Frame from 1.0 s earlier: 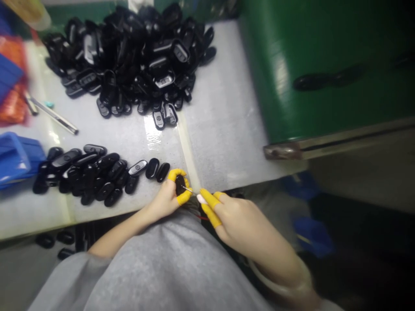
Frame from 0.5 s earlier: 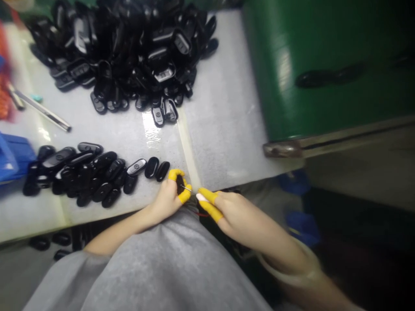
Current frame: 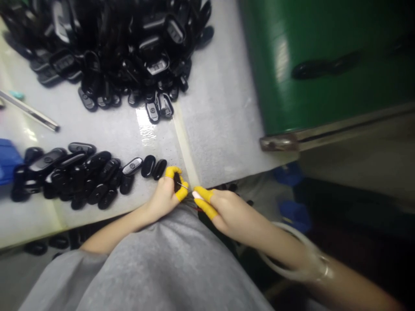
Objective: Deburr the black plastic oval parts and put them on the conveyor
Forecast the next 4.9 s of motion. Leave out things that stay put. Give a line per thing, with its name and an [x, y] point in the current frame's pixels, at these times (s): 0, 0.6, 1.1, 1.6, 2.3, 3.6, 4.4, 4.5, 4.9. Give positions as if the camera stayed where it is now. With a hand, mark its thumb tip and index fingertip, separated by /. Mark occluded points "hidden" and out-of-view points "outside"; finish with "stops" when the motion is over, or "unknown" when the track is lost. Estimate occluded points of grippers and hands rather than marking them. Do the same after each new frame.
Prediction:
white-handled deburring tool: [201, 198] [204, 200] [203, 198] [202, 198] [218, 192] [263, 109] [210, 194] [207, 196] [204, 195]
black plastic oval part: [177, 181] [178, 182] [177, 181] [176, 181] [178, 182] hidden [128, 154] stops
black plastic oval part: [307, 70] [307, 70] [307, 70] [307, 70] [307, 70] [249, 106] [180, 183] stops
left hand: [185, 184]/[182, 174] [187, 187]/[183, 175] [188, 187]/[184, 174] [186, 186]/[182, 175] [188, 185]/[185, 173] [137, 152]/[137, 136] [193, 186]/[185, 174] stops
right hand: [198, 200]/[200, 207] [199, 201]/[198, 206] [202, 200]/[205, 202] [202, 201]/[203, 200] [212, 193]/[204, 185] [242, 117]/[246, 90] [216, 199]/[205, 195] [216, 201]/[204, 196] [212, 204]/[208, 204]

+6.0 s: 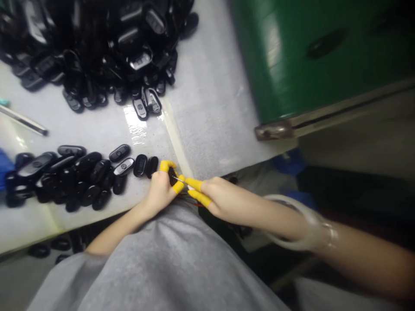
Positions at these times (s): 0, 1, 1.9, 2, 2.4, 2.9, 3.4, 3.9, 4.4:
white-handled deburring tool: [196, 190] [197, 189] [202, 192] [203, 190] [198, 192] [205, 186] [331, 64] [230, 144] [203, 181]
black plastic oval part: [172, 176] [172, 176] [171, 175] [170, 175] [169, 174] [178, 179] [123, 155] [115, 158] [115, 158]
black plastic oval part: [326, 43] [326, 43] [326, 43] [326, 43] [326, 43] [326, 43] [326, 43] [207, 137] [176, 172]
left hand: [181, 178]/[177, 169] [181, 178]/[177, 169] [183, 178]/[176, 167] [184, 178]/[175, 167] [185, 179]/[174, 167] [189, 187]/[185, 168] [123, 160]/[118, 148] [175, 185]/[167, 151] [193, 175]/[180, 161]
right hand: [193, 195]/[196, 203] [200, 192]/[194, 194] [196, 194]/[190, 184] [199, 194]/[192, 183] [193, 195]/[196, 199] [199, 187]/[197, 189] [300, 69]/[304, 73] [208, 147]/[207, 110] [208, 184]/[201, 179]

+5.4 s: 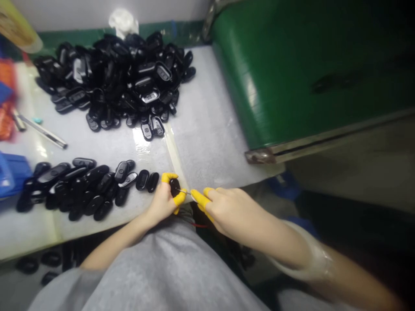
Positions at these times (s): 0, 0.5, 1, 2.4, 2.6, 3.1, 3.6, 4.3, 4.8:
white-handled deburring tool: [201, 200] [197, 198] [200, 200] [198, 203] [204, 203] [331, 76] [276, 104] [193, 202] [194, 205]
black plastic oval part: [174, 187] [173, 184] [174, 185] [174, 186] [172, 185] [172, 190] [147, 179] [118, 166] [118, 166]
black plastic oval part: [323, 84] [323, 84] [323, 84] [323, 84] [323, 84] [292, 89] [258, 95] [166, 196] [167, 195]
left hand: [186, 191]/[177, 180] [183, 188]/[176, 178] [186, 191]/[177, 179] [185, 189]/[176, 178] [186, 189]/[176, 177] [174, 193]/[177, 183] [131, 168]/[130, 156] [179, 202]/[170, 188] [177, 200]/[170, 187]
right hand: [210, 205]/[208, 209] [204, 205]/[199, 206] [209, 204]/[205, 209] [198, 207]/[190, 201] [203, 206]/[194, 194] [319, 74]/[333, 77] [253, 105]/[269, 83] [194, 206]/[184, 199] [202, 208]/[187, 202]

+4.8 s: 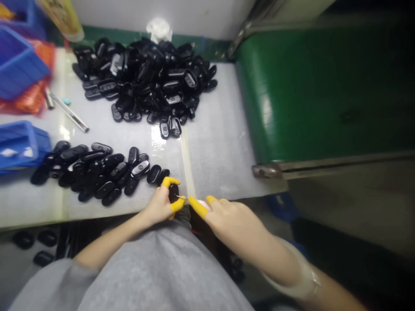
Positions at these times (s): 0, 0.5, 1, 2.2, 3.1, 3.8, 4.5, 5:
white-handled deburring tool: [202, 205] [201, 204] [199, 205] [194, 203] [194, 207] [214, 182] [329, 106] [265, 128]
black plastic oval part: [173, 193] [174, 192] [175, 191] [173, 191] [172, 190] [174, 188] [116, 160] [114, 162]
left hand: [185, 198]/[179, 185] [183, 197]/[178, 185] [184, 196]/[180, 185] [181, 193]/[177, 183] [181, 193]/[176, 182] [182, 189]/[181, 184] [132, 165]/[128, 156] [167, 186]/[164, 162]
right hand: [209, 209]/[194, 201] [206, 210]/[195, 203] [209, 213]/[194, 205] [202, 212]/[191, 204] [197, 217]/[191, 217] [211, 185]/[208, 173] [323, 110]/[326, 116] [251, 129]/[259, 117]

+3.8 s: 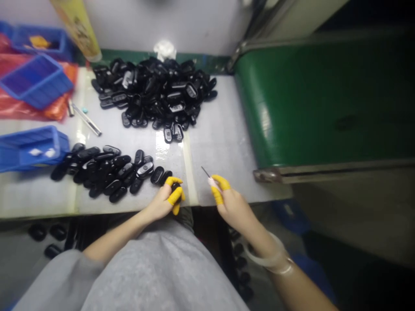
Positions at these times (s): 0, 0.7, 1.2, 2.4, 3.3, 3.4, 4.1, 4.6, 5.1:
white-handled deburring tool: [214, 184] [327, 112] [262, 132] [185, 196] [182, 196] [182, 200] [187, 198] [184, 201] [182, 200]
black plastic oval part: [176, 187] [124, 160] stops
black plastic oval part: hidden hidden [243, 128] [163, 191] stops
left hand: [183, 188]/[182, 185] [137, 165]/[135, 157] [168, 184]/[167, 163] [176, 194]/[169, 185] [172, 195]/[169, 186] [172, 194]/[168, 185] stops
right hand: [211, 186]/[209, 176] [317, 117]/[322, 122] [247, 134]/[255, 123] [196, 201]/[186, 192] [195, 201]/[183, 194] [189, 204]/[183, 200] [193, 203]/[189, 192] [188, 204]/[187, 196] [188, 202]/[187, 198]

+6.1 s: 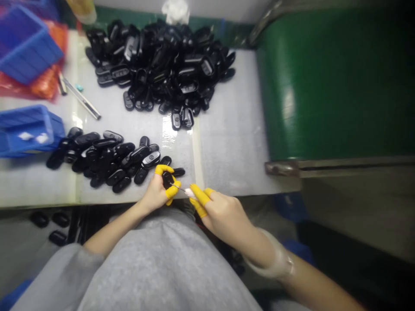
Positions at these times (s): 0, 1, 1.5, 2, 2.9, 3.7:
white-handled deburring tool: [193, 194] [201, 188] [205, 167] [198, 180] hidden hidden
black plastic oval part: [168, 180] [168, 179] [158, 182] [135, 217] [86, 195] [86, 198]
small white pieces: [34, 136] [34, 136] [34, 136] [34, 136] [34, 136] [63, 187]
left hand: [181, 182]/[171, 172] [182, 182]/[172, 173] [171, 190]/[164, 172] [146, 230]/[144, 207] [91, 195]/[88, 184] [92, 199]/[94, 188]
right hand: [195, 199]/[192, 188] [201, 190]/[200, 180] [201, 173]/[199, 163] [161, 200]/[153, 191] [28, 148]/[19, 147] [50, 188]/[41, 190]

